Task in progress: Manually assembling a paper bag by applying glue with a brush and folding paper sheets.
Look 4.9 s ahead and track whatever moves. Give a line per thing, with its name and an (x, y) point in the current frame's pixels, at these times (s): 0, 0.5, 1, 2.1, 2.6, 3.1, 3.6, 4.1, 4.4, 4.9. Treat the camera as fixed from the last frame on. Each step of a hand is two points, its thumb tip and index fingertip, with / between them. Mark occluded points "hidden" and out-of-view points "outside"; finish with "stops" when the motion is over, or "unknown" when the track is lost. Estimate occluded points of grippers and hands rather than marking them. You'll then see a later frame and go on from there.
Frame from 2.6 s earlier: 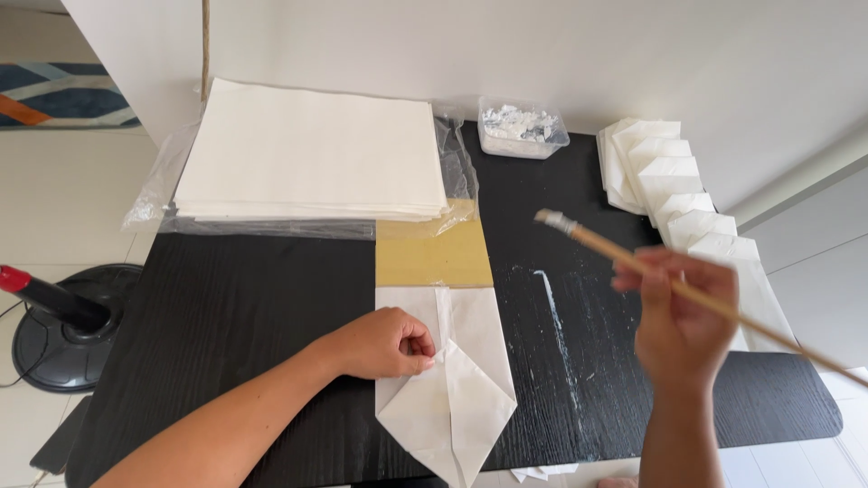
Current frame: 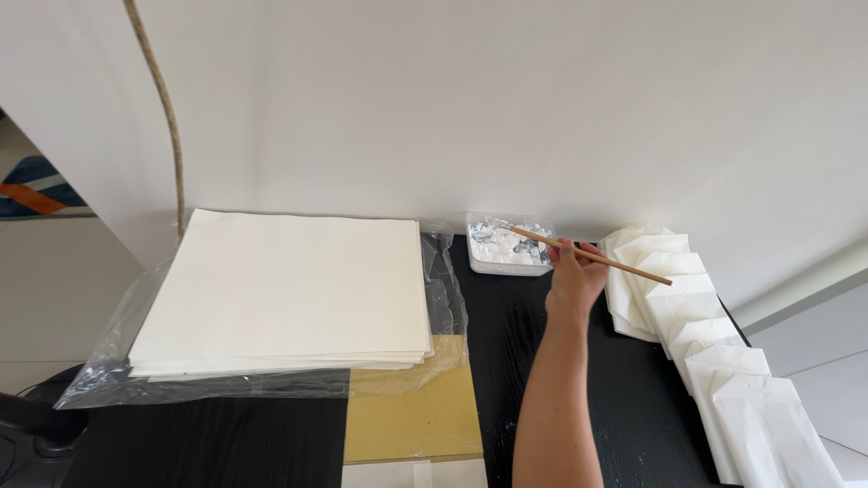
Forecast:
long wooden glue brush: (586, 253) (639, 242) outside outside outside outside outside outside outside outside
right hand: (570, 240)/(585, 247) (634, 229)/(642, 230) outside outside outside outside outside outside outside outside

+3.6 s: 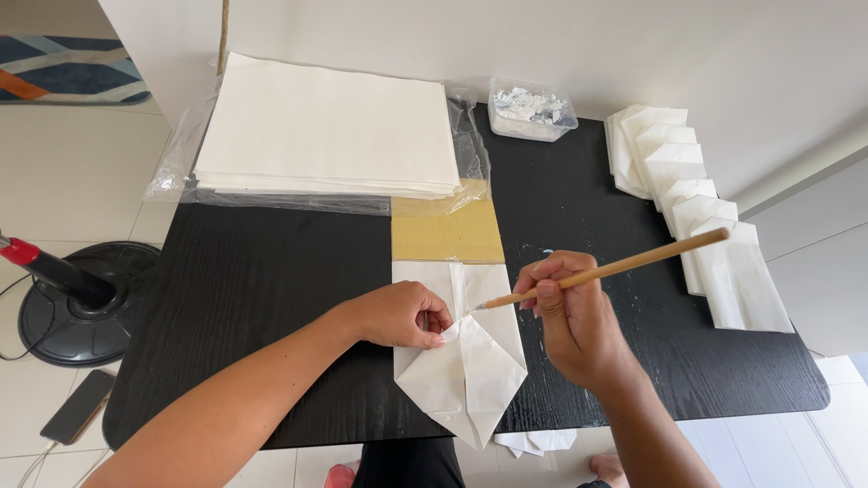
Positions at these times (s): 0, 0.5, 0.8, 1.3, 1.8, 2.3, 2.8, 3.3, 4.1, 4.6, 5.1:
long wooden glue brush: (601, 271) (588, 284) (621, 293) (556, 350) (601, 367) (569, 363) (555, 385) (626, 403) (649, 397) (592, 403) (602, 404)
left hand: (438, 343)/(444, 335) (442, 345)/(446, 338) (442, 343)/(445, 337) (457, 308)/(440, 337) (451, 273)/(461, 316) (447, 269)/(459, 317) (448, 268)/(458, 318) (445, 264)/(459, 315) (441, 261)/(460, 315) stops
right hand: (547, 280)/(537, 272) (539, 299)/(533, 294) (557, 310)/(551, 298) (510, 355)/(500, 338) (540, 361)/(531, 343) (510, 363)/(497, 345) (505, 369)/(497, 353) (556, 376)/(548, 361) (576, 380)/(576, 365) (532, 380)/(523, 364) (567, 390)/(559, 380)

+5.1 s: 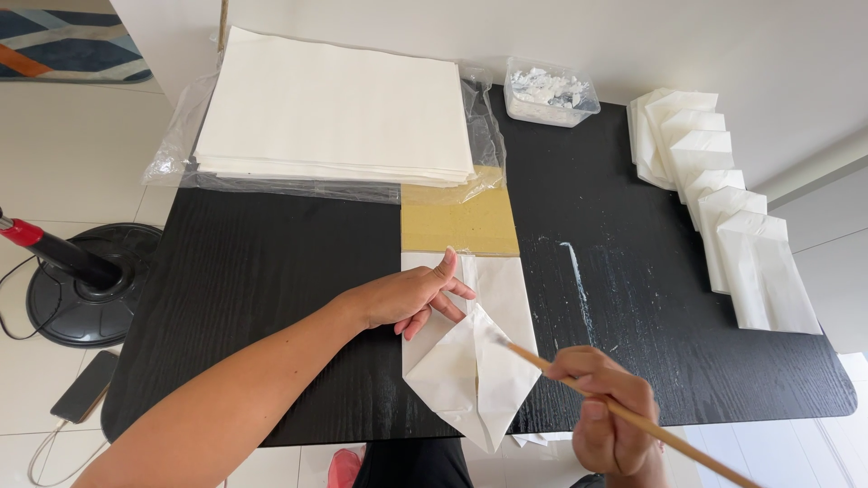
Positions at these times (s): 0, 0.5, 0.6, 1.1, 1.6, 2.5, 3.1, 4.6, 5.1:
long wooden glue brush: (629, 415) (558, 423) (572, 424) (562, 424) (554, 420) (539, 423) (618, 414) (639, 380) (622, 382)
right hand: (590, 399)/(582, 387) (532, 405)/(530, 400) (555, 411)/(554, 405) (551, 417)/(551, 410) (553, 422)/(554, 416) (538, 430)/(540, 430) (613, 415)/(607, 410) (556, 357)/(574, 355) (543, 366)/(562, 359)

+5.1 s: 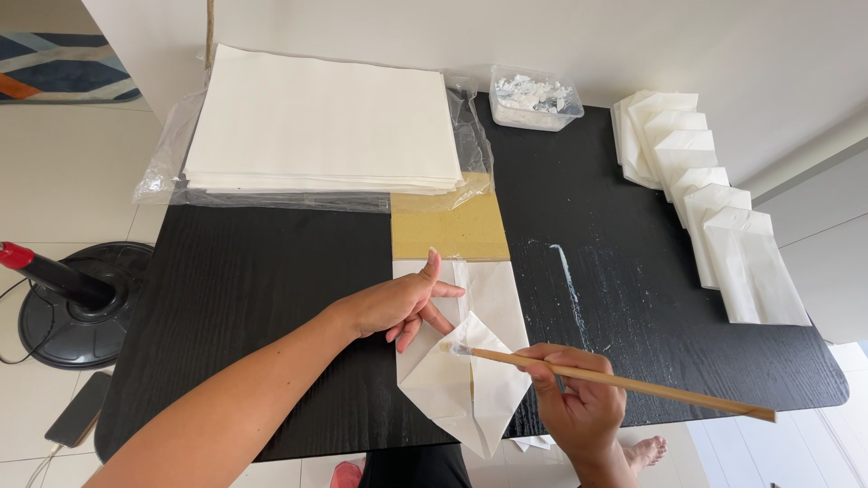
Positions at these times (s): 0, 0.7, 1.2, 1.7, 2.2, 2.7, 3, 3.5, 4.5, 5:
long wooden glue brush: (612, 381) (632, 366) (677, 342) (637, 301) (619, 302) (637, 320) (690, 361) (664, 367) (579, 364) (649, 391)
right hand: (534, 368)/(552, 361) (554, 351)/(570, 349) (597, 338)/(609, 332) (567, 305)/(577, 297) (561, 316)/(567, 309) (574, 323)/(581, 318) (622, 354)/(630, 338) (584, 364)/(583, 351) (514, 366)/(513, 359) (570, 381)/(575, 374)

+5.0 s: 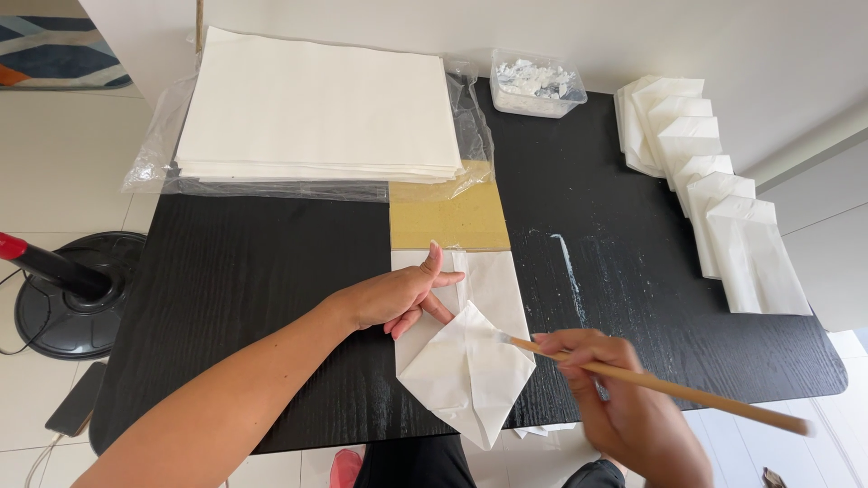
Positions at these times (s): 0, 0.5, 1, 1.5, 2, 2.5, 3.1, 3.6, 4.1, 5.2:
long wooden glue brush: (651, 382) (604, 381) (607, 392) (671, 398) (598, 389) (672, 397) (670, 387) (674, 370) (685, 354) (640, 308)
right hand: (570, 372)/(576, 365) (528, 374)/(530, 370) (537, 374)/(537, 362) (577, 371)/(584, 371) (521, 371)/(525, 369) (577, 365)/(586, 363) (571, 359)/(581, 358) (579, 348)/(587, 347) (596, 337)/(607, 335) (556, 308)/(568, 303)

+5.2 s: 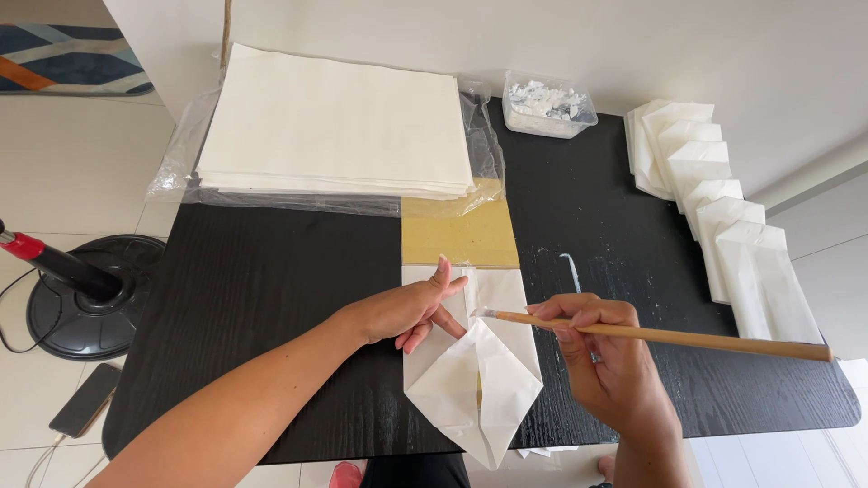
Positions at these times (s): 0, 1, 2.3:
long wooden glue brush: (652, 333) (616, 401) (696, 382)
right hand: (568, 330)/(580, 325) (534, 391)/(539, 386) (640, 371)/(658, 363)

